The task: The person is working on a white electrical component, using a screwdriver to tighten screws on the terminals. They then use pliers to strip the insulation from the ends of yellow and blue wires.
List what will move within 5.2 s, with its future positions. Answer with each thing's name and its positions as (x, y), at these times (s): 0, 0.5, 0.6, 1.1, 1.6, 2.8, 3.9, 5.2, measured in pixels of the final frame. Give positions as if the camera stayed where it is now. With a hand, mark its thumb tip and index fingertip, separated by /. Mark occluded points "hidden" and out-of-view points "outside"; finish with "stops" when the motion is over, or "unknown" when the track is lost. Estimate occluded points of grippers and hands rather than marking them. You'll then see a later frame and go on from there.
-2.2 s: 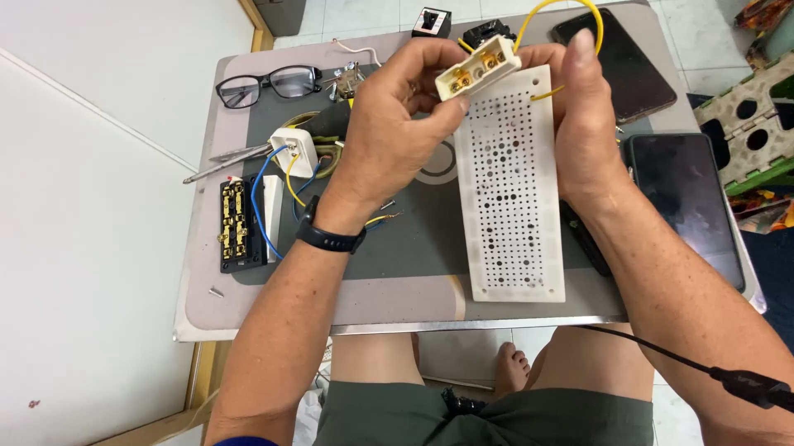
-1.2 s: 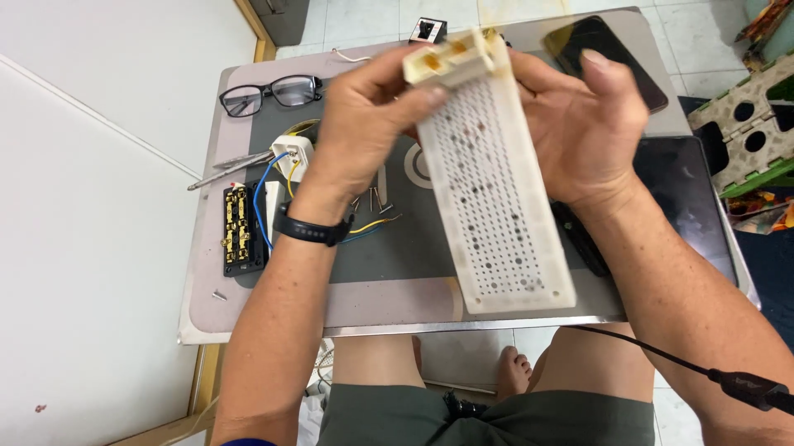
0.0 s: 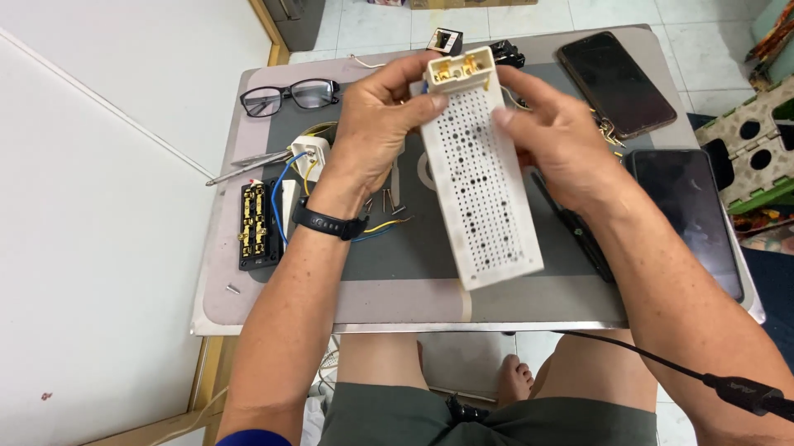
white perforated board: (480, 180) (498, 177) (500, 176) (499, 176) (495, 179) (496, 167) (481, 269) (486, 272)
white fuse holder with brass terminals: (459, 71) (460, 84) (463, 85) (466, 97) (461, 96) (476, 102) (457, 189) (470, 198)
black screwdriver with green logo: (578, 233) (578, 233) (578, 233) (578, 233) (578, 233) (578, 233) (578, 233) (584, 214)
yellow wire: (455, 45) (432, 43) (433, 44) (442, 36) (426, 32) (348, 92) (419, 116) (470, 113)
short blue wire: (424, 89) (431, 111) (435, 114) (474, 66) hidden (479, 26) (480, 154) (478, 152)
left hand: (447, 103)/(440, 60) (431, 77)/(445, 80) (435, 82)/(447, 82) (462, 115)/(466, 86) (454, 114)/(463, 88) (441, 115)/(451, 85) (446, 206)/(451, 192) (462, 226)/(454, 168)
right hand: (498, 114)/(491, 72) (492, 118)/(490, 70) (493, 118)/(494, 69) (495, 116)/(498, 68) (499, 114)/(500, 64) (498, 113)/(487, 55) (465, 171)/(479, 171) (598, 225)/(606, 213)

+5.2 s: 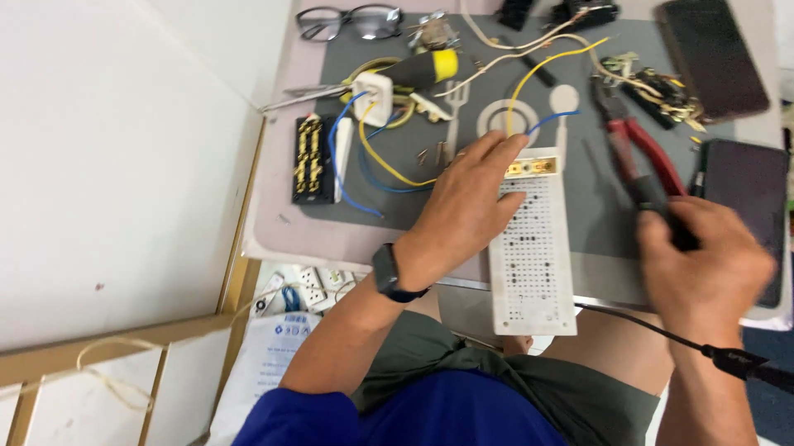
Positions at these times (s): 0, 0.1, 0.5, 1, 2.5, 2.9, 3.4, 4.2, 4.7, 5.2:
black screwdriver with green logo: (653, 204) (682, 192) (719, 199) (696, 234) (691, 236) (706, 220) (674, 234) (633, 246) (647, 245) (658, 226)
left hand: (519, 197)/(524, 136) (482, 174)/(482, 123) (414, 153)/(413, 162) (443, 168)/(432, 176) (535, 123)/(535, 126) (524, 126)/(523, 139) (519, 176)/(525, 163) (510, 203)/(521, 188) (518, 219)/(529, 207) (534, 210)/(549, 163)
right hand: (656, 214)/(668, 202) (683, 209)/(702, 204) (722, 234)/(735, 218) (742, 260)/(735, 242) (701, 237)/(686, 244) (724, 228)/(711, 228) (691, 233)/(677, 230) (650, 241)/(647, 244) (644, 251)/(675, 227) (661, 232)/(693, 207)

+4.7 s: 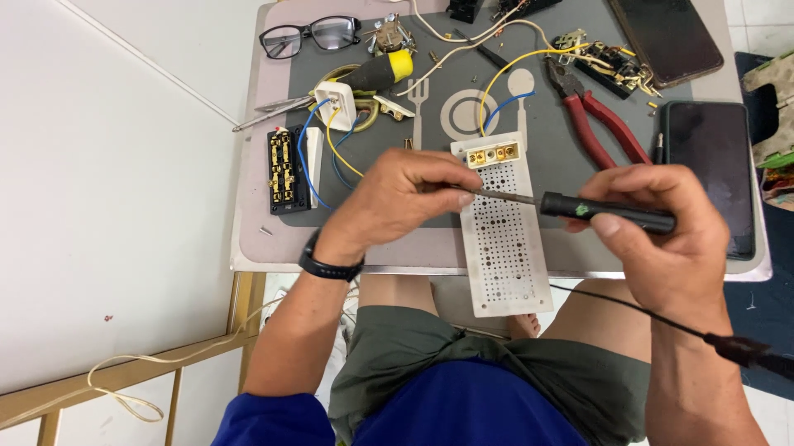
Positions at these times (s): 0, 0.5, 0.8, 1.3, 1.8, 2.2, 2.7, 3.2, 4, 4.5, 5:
black screwdriver with green logo: (577, 208) (585, 189) (650, 165) (619, 179) (555, 199) stops
black screwdriver with blue cap: (659, 151) (659, 151) (659, 151) (659, 151) (659, 151) (659, 151) (639, 200) (587, 230) (584, 207) (587, 185) (620, 177)
left hand: (472, 201)/(481, 187) (486, 190)/(494, 144) (465, 169)/(467, 148) (445, 185)/(437, 196) (404, 185)/(419, 189) (419, 198)/(439, 177) (472, 162)/(476, 153) (499, 153)/(509, 135) (509, 163)/(516, 140) (508, 156)/(513, 120) (480, 175)/(480, 134)
right hand: (594, 218)/(620, 191) (608, 198)/(637, 171) (679, 173)/(720, 146) (627, 190)/(641, 179) (698, 207)/(703, 211) (618, 228)/(655, 222) (625, 232)/(646, 190) (624, 246)/(608, 234) (627, 217)/(602, 212) (618, 196)/(622, 187) (670, 185)/(684, 168)

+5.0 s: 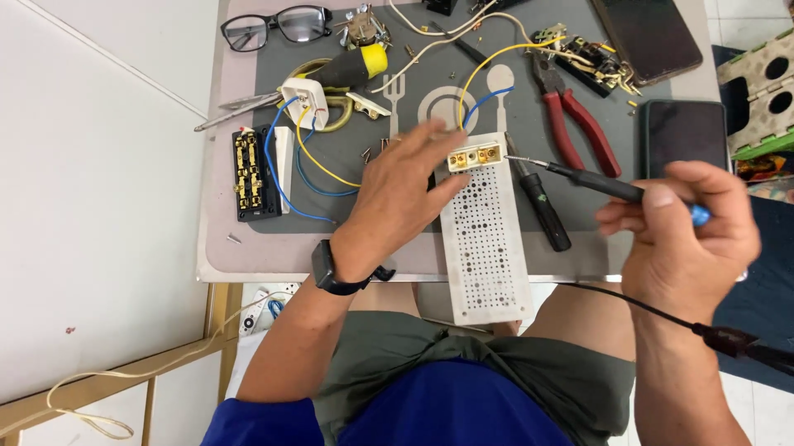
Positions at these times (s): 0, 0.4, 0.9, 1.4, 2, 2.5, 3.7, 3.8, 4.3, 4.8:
black screwdriver with blue cap: (608, 186) (557, 134) (512, 65) outside outside outside outside (213, 3) (327, 38) (311, 25)
left hand: (463, 179)/(462, 136) (459, 166)/(456, 156) (450, 162)/(436, 173) (430, 162)/(441, 169) (437, 158)/(443, 167) (434, 159)/(440, 169) stops
right hand: (656, 191)/(671, 173) (646, 176)/(669, 155) (601, 126)/(617, 92) (553, 121)/(542, 88) (493, 120)/(462, 104) (504, 129)/(472, 99) (507, 146)/(482, 119) (517, 155)/(491, 126) (538, 137)/(528, 106) (538, 138)/(527, 104)

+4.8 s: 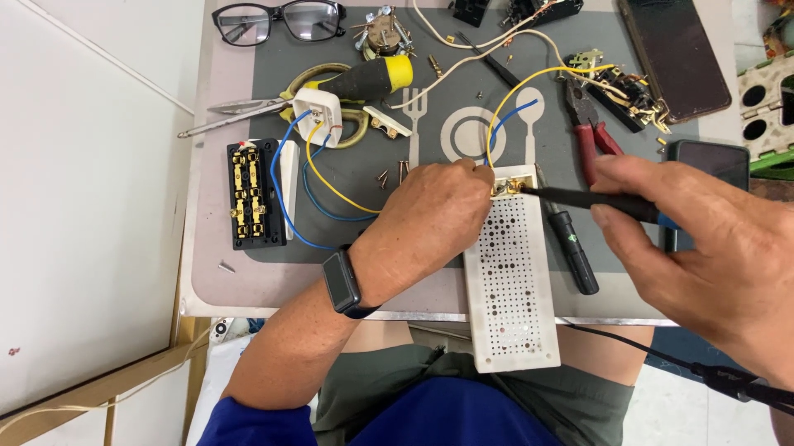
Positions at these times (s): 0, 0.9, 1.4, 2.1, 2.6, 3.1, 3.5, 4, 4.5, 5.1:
white fuse holder with brass terminals: (505, 187) (505, 188) (504, 187) (506, 185) (509, 186) (507, 186) (506, 187) (508, 187) (507, 187) (528, 185)
black screwdriver with blue cap: (593, 201) (588, 195) (591, 195) (608, 198) (559, 198) (563, 198) (602, 190) (605, 209) (599, 200) (614, 193)
left hand: (462, 195)/(470, 204) (461, 196)/(468, 206) (465, 195)/(468, 205) (470, 192)/(470, 205) (465, 197)/(473, 206) (464, 196)/(473, 206) (463, 194)/(471, 206) (471, 190)/(468, 210) (474, 190)/(468, 207) (493, 186)/(503, 186)
right hand: (609, 198)/(604, 162) (599, 192)/(587, 166) (609, 195)/(603, 167) (622, 194)/(635, 178) (571, 202)/(560, 174) (579, 203)/(562, 168) (616, 195)/(610, 155) (631, 211)/(656, 189) (615, 206)/(634, 181) (622, 198)/(638, 166)

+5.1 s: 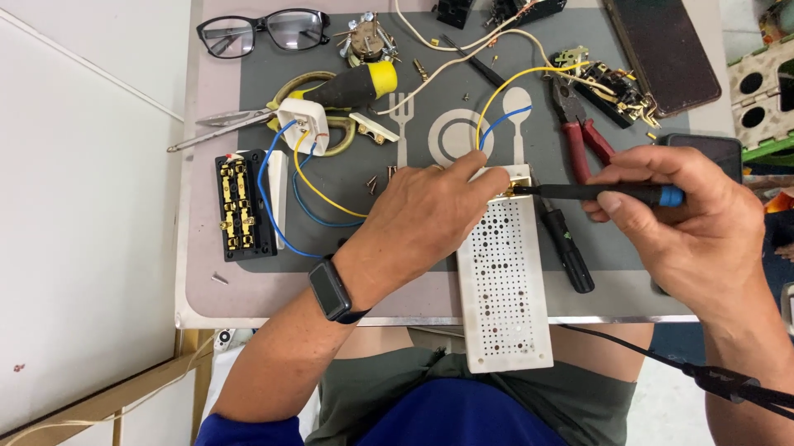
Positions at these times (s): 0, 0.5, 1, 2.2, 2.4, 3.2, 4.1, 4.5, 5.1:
white fuse holder with brass terminals: (509, 187) (503, 185) (503, 186) (490, 184) stops
black screwdriver with blue cap: (595, 192) (605, 202) (590, 202) (538, 165) (531, 168) (536, 163) (526, 166) (522, 168) (519, 175)
left hand: (475, 189)/(484, 189) (472, 198)/(494, 187) (472, 200)/(493, 188) (475, 192)/(456, 192) (476, 194)/(456, 194) (472, 195)/(454, 194) (469, 192)/(450, 193) (485, 207)/(486, 173) (488, 195)/(486, 180)
right hand: (603, 196)/(618, 165) (615, 202)/(630, 170) (601, 198)/(602, 168) (516, 165)/(512, 132) (533, 164)/(539, 150) (505, 174)/(553, 149) (512, 170)/(569, 141) (531, 149)/(593, 135) (537, 144)/(578, 143)

